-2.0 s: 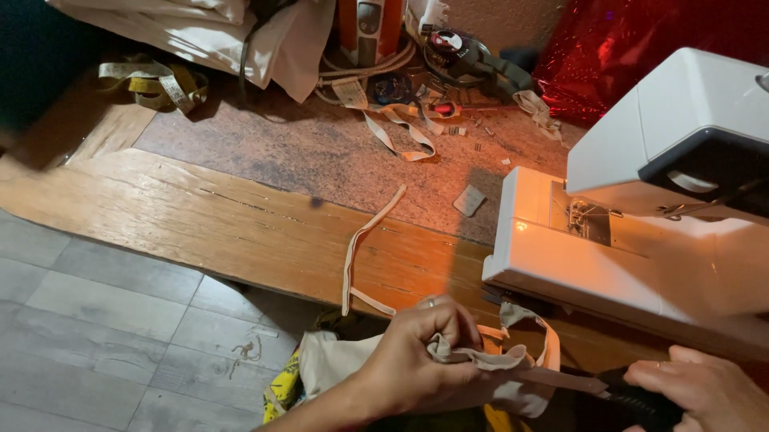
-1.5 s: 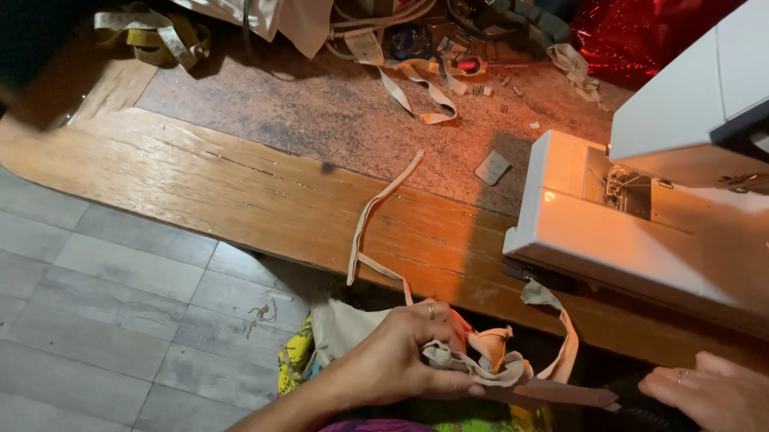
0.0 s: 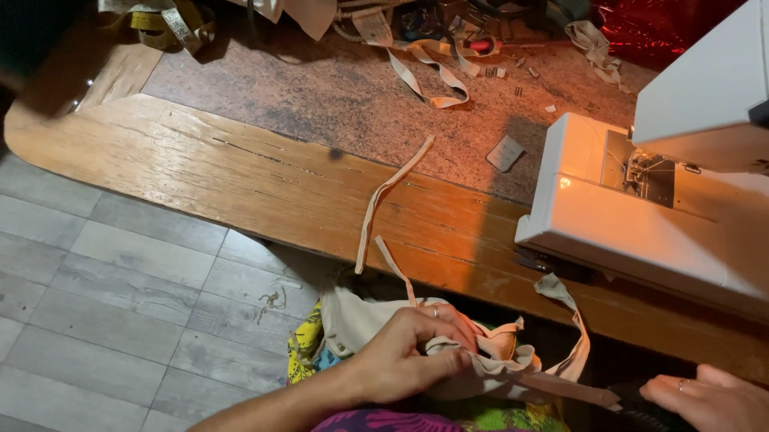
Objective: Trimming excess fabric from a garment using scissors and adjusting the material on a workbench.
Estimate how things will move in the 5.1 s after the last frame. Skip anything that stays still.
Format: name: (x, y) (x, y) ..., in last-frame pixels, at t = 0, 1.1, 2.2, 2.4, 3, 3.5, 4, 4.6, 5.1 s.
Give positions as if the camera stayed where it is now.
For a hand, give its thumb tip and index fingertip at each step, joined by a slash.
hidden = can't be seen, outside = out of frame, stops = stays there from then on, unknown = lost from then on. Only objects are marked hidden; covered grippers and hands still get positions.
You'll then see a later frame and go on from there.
large black-handled scissors: (615, 402) (615, 402) (584, 388) (592, 385) (580, 382) (574, 377) (551, 377) (558, 383) (548, 380)
left hand: (471, 354)/(475, 362) (467, 362)/(466, 355) (465, 360)/(458, 310) (461, 360)/(454, 307) (458, 356)/(448, 306) (460, 360)/(446, 310) (456, 361)/(448, 312) (458, 359)/(449, 305) (458, 354)/(446, 301)
right hand: outside/(633, 390) outside/(640, 393) outside/(630, 405) (642, 429)/(634, 393) (604, 426)/(614, 380) (595, 426)/(602, 365) (558, 419)/(594, 396) (580, 424)/(571, 387) (570, 410)/(556, 404)

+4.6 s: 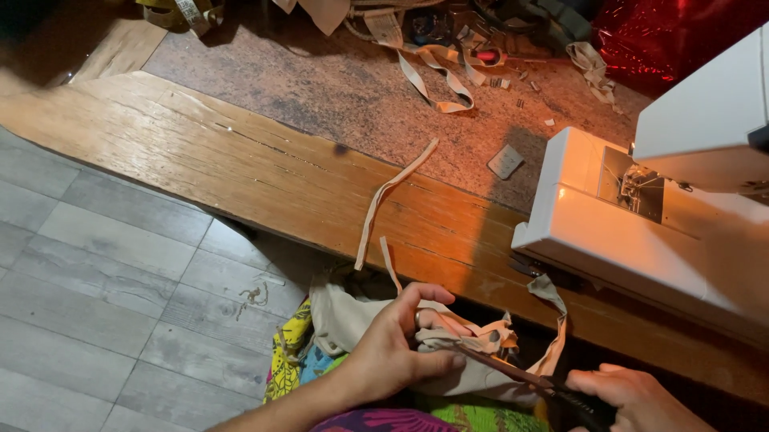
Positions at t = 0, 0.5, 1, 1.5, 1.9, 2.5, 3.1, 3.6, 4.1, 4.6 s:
large black-handled scissors: (548, 386) (541, 383) (529, 374) (531, 373) (516, 366) (628, 386) (462, 189) stops
beige garment: (457, 354) (454, 352) (452, 353) (453, 353) (454, 356) (461, 354) (454, 352) (447, 347) (426, 337) (411, 332)
narrow beige fabric strip: (382, 191) (382, 191) (382, 191) (382, 191) (382, 191) (382, 191) (382, 191) (382, 191) (381, 184) (315, 58)
left hand: (460, 359)/(451, 305) (459, 354)/(448, 301) (458, 356)/(448, 300) (463, 350)/(450, 302) (464, 352)/(451, 303) (461, 349)/(450, 301) (457, 357)/(451, 308) (459, 372)/(459, 324) (383, 250)/(386, 218) (344, 102)/(330, 72)
right hand: (566, 428)/(558, 392) (559, 414)/(545, 408) (539, 427)/(539, 391) (535, 429)/(520, 382) (517, 417)/(515, 385) outside/(646, 387) (450, 235)/(476, 225) (456, 374)/(476, 356) (493, 374)/(478, 378) (528, 323)/(462, 341)

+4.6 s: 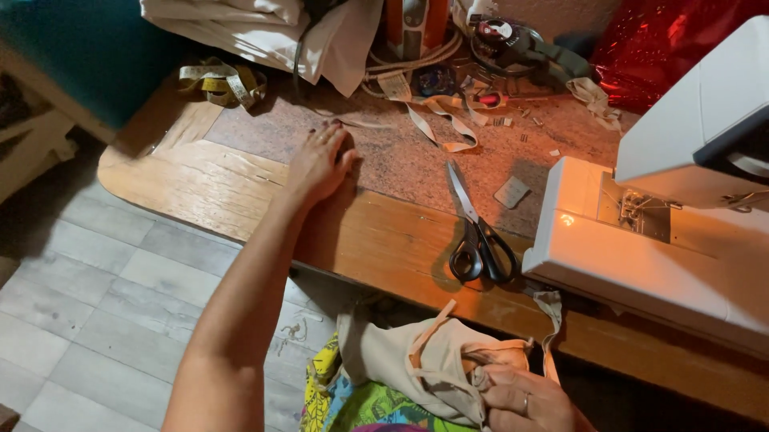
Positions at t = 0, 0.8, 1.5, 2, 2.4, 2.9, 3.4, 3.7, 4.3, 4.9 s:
beige garment: (433, 362) (461, 345) (456, 323) (472, 326) (475, 329) (471, 340) (478, 342) (470, 345) (454, 348) (453, 347)
small black thread snips: (554, 295) (554, 295) (554, 295) (557, 302) (582, 312) (543, 358) (586, 296) (531, 216) (523, 318) (513, 335)
left hand: (358, 152)/(348, 129) (412, 370)/(474, 318) (432, 331)/(426, 328) (484, 375)/(452, 355) (472, 347)/(479, 340) (477, 337)/(470, 334) (462, 332)/(455, 346) (454, 330)/(446, 335) (453, 330)/(443, 336) (455, 335)/(462, 330)
right hand: (551, 354)/(485, 372) outside (523, 342)/(532, 320) (577, 314)/(569, 302) (604, 332)/(597, 312) (516, 355)/(524, 340) (566, 312)/(553, 297) (507, 220)/(508, 192) (493, 314)/(502, 293) (501, 340)/(496, 343)

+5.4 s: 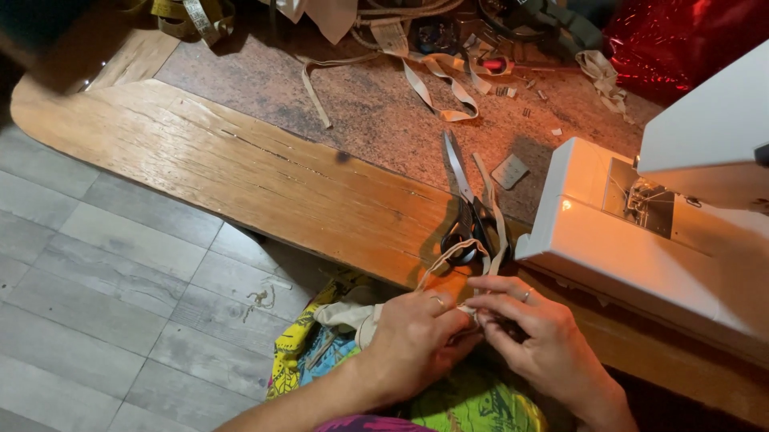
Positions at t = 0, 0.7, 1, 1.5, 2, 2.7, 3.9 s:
small black thread snips: (511, 326) (533, 339) (532, 361) (547, 388) (554, 381) (533, 384) (531, 380)
left hand: (478, 330)/(462, 326) (452, 323)/(422, 333) (461, 332)/(435, 336) (483, 366)/(480, 366) (490, 373)/(488, 368) stops
right hand: (486, 321)/(471, 307) (506, 320)/(502, 316) (502, 342)/(494, 325) (507, 359)/(509, 350) (527, 392)/(526, 364) (516, 376)/(522, 372) (514, 375)/(515, 371)

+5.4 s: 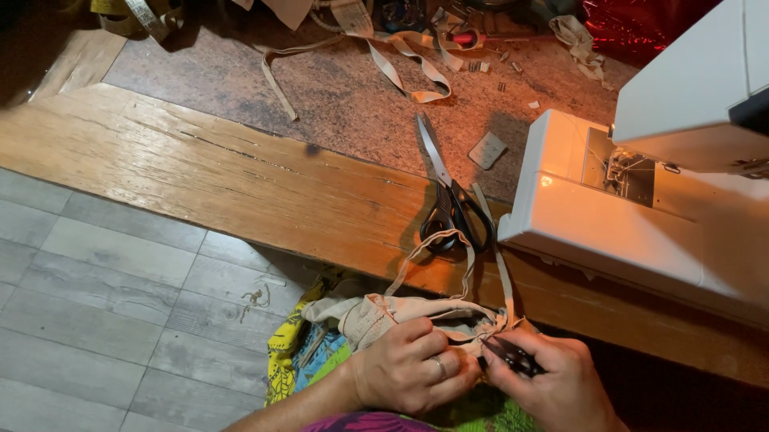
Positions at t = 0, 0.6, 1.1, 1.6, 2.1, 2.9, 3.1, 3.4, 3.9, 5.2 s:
small black thread snips: (509, 355) (516, 367) (524, 348) (509, 361) (500, 353) (525, 350) (515, 353) (524, 346) (535, 346) (513, 348)
left hand: (473, 375)/(475, 367) (480, 353)/(470, 349) (477, 356)/(470, 346) (473, 350)/(464, 345) (454, 343)/(457, 342) (461, 345)/(463, 335) (463, 345)/(461, 336) (463, 346)/(461, 337) (471, 350)/(467, 335) (484, 325)/(479, 334)
right hand: (489, 358)/(491, 340) (491, 370)/(488, 368) (499, 355)/(496, 360) (482, 364)/(482, 368) (485, 357)/(487, 353) (489, 346)/(485, 330) (479, 345)/(472, 330) (489, 339)/(482, 329) (499, 343)/(498, 325) (516, 346)/(523, 348)

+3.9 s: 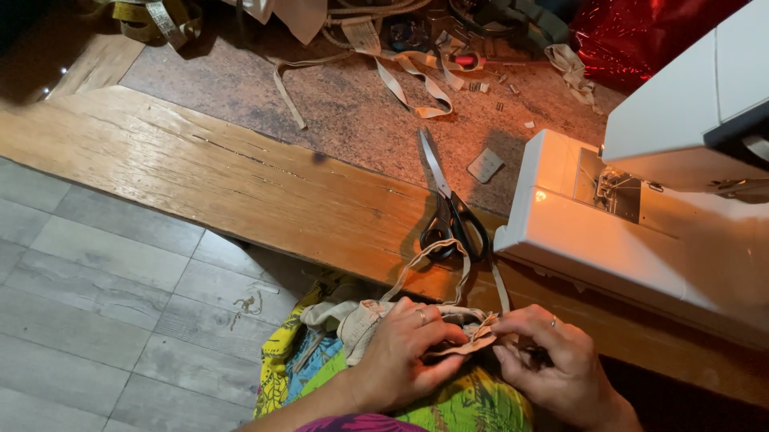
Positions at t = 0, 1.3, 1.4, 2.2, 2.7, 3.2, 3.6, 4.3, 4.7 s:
small black thread snips: (529, 354) (506, 357) (500, 354) (490, 343) (533, 364) (496, 360) (514, 336) (512, 353) (497, 347)
left hand: (467, 356)/(464, 342) (480, 333)/(475, 342) (478, 333)/(475, 340) (479, 331)/(473, 340) (252, 233)/(253, 208) (456, 374)/(432, 350) (423, 338)/(398, 336) (455, 338)/(454, 341) (455, 334)/(455, 341)
right hand: (494, 351)/(493, 333) (510, 356)/(516, 358) (501, 355)/(513, 354) (482, 346)/(508, 346) (489, 370)/(507, 344) (494, 351)/(468, 343) (483, 339)/(484, 338) (477, 351)/(474, 338) (466, 345)/(463, 330)

